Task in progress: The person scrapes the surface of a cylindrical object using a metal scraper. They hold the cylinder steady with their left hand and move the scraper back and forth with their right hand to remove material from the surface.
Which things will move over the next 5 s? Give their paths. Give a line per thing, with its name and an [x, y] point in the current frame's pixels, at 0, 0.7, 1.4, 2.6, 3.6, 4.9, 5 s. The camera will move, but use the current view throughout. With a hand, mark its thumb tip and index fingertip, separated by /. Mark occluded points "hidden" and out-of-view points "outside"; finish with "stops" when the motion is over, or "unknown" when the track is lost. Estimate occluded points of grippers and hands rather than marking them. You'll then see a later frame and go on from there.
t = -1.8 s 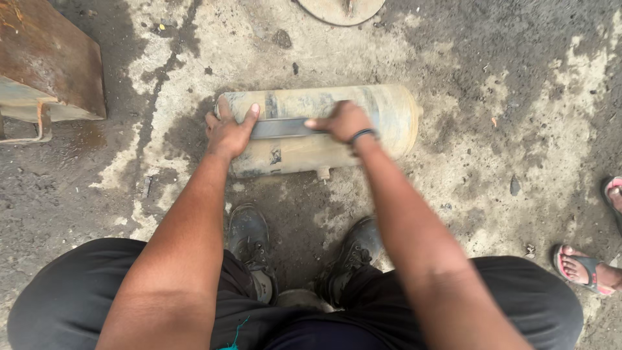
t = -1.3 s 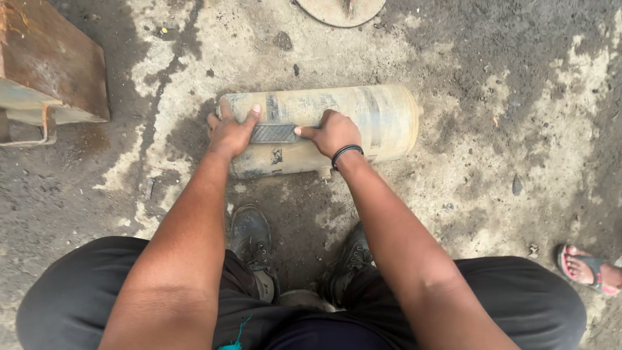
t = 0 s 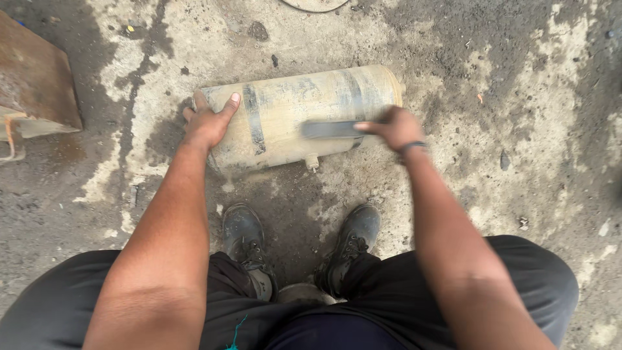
dark flat scraper brush: [348, 128] [349, 133] [301, 142] [281, 140] [330, 129] [273, 141] [300, 134]
left hand: [239, 97]/[194, 91] [243, 97]/[194, 90] [251, 105]/[193, 89] [254, 118]/[192, 88] [246, 100]/[194, 90] [240, 94]/[195, 89] [238, 94]/[194, 88]
right hand: [356, 130]/[376, 130] [357, 132]/[376, 128] [315, 143]/[334, 137] [299, 136]/[321, 128] [338, 132]/[362, 139] [291, 141]/[315, 139] [319, 137]/[337, 139]

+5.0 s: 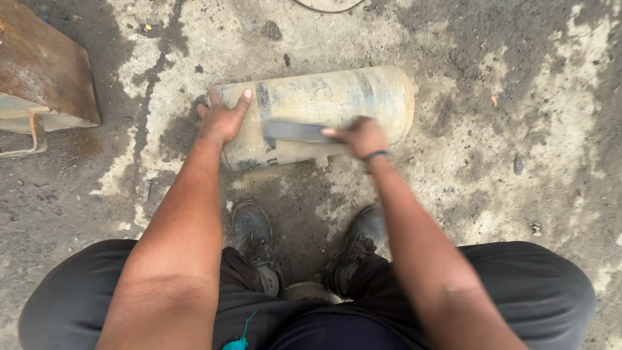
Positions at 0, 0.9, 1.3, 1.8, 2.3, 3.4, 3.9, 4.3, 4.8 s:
dark flat scraper brush: [310, 133] [324, 148] [321, 115] [328, 101] [331, 93] [332, 92] [342, 113] [342, 158] [340, 125]
left hand: [250, 92]/[207, 86] [267, 116]/[205, 84] [269, 119]/[207, 85] [281, 120]/[222, 82] [285, 123]/[229, 87] stops
right hand: [328, 137]/[347, 139] [335, 155]/[343, 178] [333, 134]/[337, 161] [338, 117]/[341, 146] [343, 110]/[342, 137] [343, 107]/[345, 137] [346, 132]/[341, 159] [346, 165]/[340, 188] [341, 143]/[342, 159]

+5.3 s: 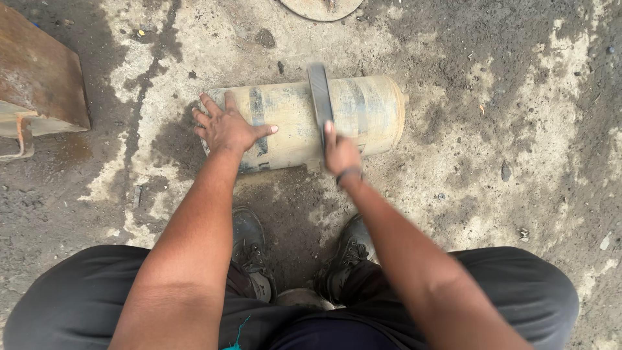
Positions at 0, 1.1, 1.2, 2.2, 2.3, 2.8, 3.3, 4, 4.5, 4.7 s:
dark flat scraper brush: [323, 107] [311, 104] [315, 157] [304, 98] [310, 131] [305, 108] [302, 100] [305, 141] [300, 120] [306, 164]
left hand: [277, 130]/[225, 90] [278, 130]/[227, 91] [277, 128]/[227, 89] [278, 129]/[227, 90] [277, 127]/[226, 89] [278, 131]/[228, 92] [278, 132]/[227, 94] [277, 129]/[229, 90] [275, 137]/[231, 88] [271, 148]/[232, 90]
right hand: [330, 127]/[327, 153] [317, 123]/[319, 152] [321, 163]/[319, 179] [311, 115]/[315, 144] [314, 148]/[314, 174] [314, 126]/[315, 155] [306, 115]/[311, 139] [312, 159]/[315, 176] [307, 139]/[311, 165] [307, 177]/[311, 181]

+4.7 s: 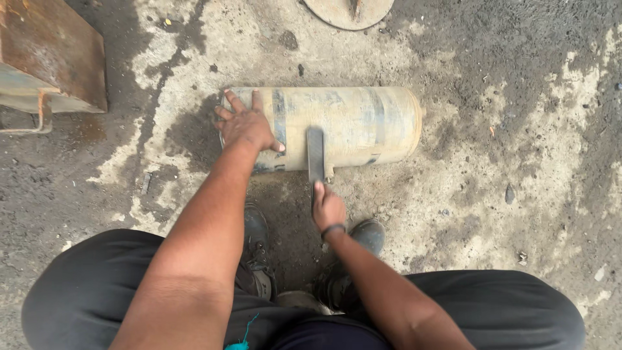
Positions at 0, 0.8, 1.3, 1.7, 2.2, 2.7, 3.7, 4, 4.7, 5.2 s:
dark flat scraper brush: [316, 167] [307, 107] [302, 112] [309, 159] [314, 173] [319, 161] [300, 112] [300, 146] [286, 106] [291, 127]
left hand: [285, 149]/[252, 87] [285, 151]/[255, 89] [284, 154]/[256, 91] [283, 152]/[256, 91] [285, 150]/[256, 88] [281, 154]/[257, 88] [282, 157]/[258, 90] [277, 157]/[258, 92] stops
right hand: [316, 181]/[318, 184] [311, 124]/[312, 151] [307, 128]/[304, 150] [311, 172]/[311, 181] [315, 181]/[314, 193] [323, 174]/[322, 182] [307, 133]/[309, 150] [303, 164]/[302, 183] [294, 122]/[295, 150] [298, 145]/[298, 157]

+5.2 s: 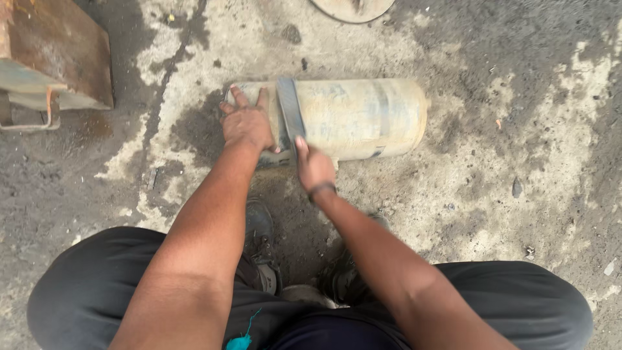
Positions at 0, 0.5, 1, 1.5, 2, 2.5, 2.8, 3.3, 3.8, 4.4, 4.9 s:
dark flat scraper brush: [294, 122] [306, 144] [316, 161] [320, 170] [322, 151] [328, 122] [329, 117] [326, 143] [325, 165] [334, 160] [333, 156]
right hand: [301, 140]/[302, 152] [311, 163]/[313, 175] [317, 173]/[316, 185] [322, 175]/[321, 180] [327, 166]/[324, 182] [333, 140]/[331, 164] [332, 136]/[327, 160] [329, 161]/[324, 186] [326, 173]/[322, 187] [335, 170]/[332, 189] [335, 169]/[333, 189]

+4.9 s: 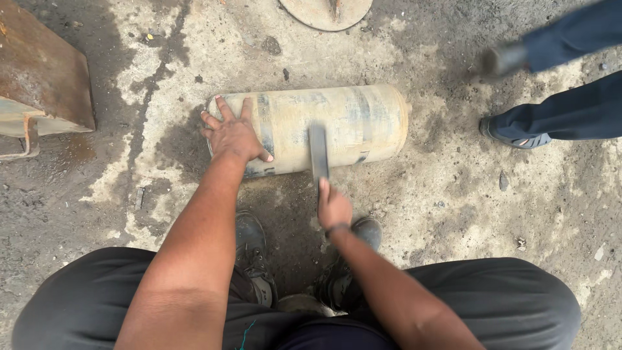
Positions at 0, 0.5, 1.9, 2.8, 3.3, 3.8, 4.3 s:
dark flat scraper brush: [320, 163] [318, 124] [334, 147] [327, 120] [322, 133] [459, 160] [474, 172]
dusty beige metal cylinder tank: [308, 129] [308, 131] [306, 131] [306, 132] [306, 132] [448, 162] [460, 178]
left hand: [272, 163]/[245, 98] [271, 162]/[246, 98] [273, 161]/[248, 97] [298, 165]/[284, 98] [297, 163]/[282, 99] [417, 171]/[402, 124] [393, 173]/[378, 120]
right hand: [323, 176]/[322, 196] [323, 145]/[319, 166] [335, 163]/[333, 170] [328, 130]/[337, 114] [317, 162]/[335, 129] [441, 178]/[443, 167] [456, 184]/[468, 172]

